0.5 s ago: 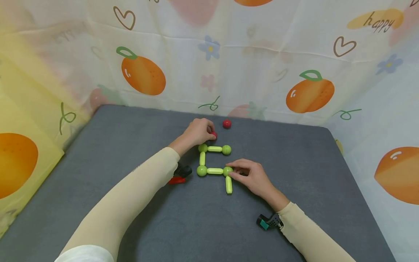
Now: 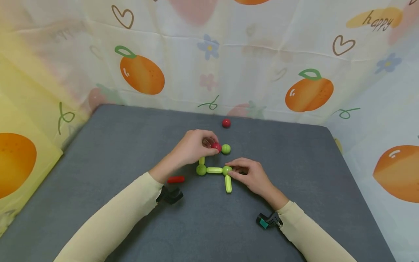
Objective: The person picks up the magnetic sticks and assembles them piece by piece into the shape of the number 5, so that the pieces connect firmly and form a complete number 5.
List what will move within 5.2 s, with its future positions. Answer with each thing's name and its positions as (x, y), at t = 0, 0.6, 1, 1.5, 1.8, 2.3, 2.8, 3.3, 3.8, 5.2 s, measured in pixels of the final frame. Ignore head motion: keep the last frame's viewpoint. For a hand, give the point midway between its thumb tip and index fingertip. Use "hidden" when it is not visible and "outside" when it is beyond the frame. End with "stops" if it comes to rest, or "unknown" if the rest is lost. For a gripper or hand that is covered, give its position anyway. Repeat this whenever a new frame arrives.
red magnetic ball: (217, 148) (221, 195) (226, 199) stops
red magnetic stick: (175, 179) (175, 179) (175, 179) (175, 179) (175, 179) (175, 179) (175, 179) (175, 179) (176, 178) (213, 196)
left hand: (214, 149) (219, 196) (223, 202) (225, 199) (226, 198) (227, 199) (216, 190) (174, 172) (174, 181) (210, 198)
right hand: (223, 169) (223, 169) (223, 168) (223, 169) (223, 169) (223, 169) (222, 169) (230, 170) (220, 197) (221, 198)

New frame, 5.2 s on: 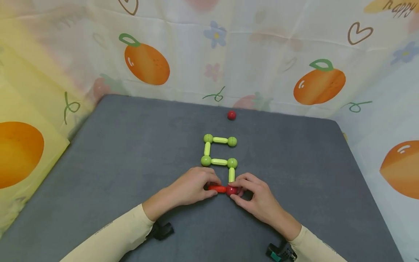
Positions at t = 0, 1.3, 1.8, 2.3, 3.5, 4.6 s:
red magnetic ball: (232, 115) (232, 115) (231, 121) (227, 122) (197, 176) (200, 189)
left hand: (215, 191) (226, 115) (230, 121) (226, 123) (196, 179) (199, 191)

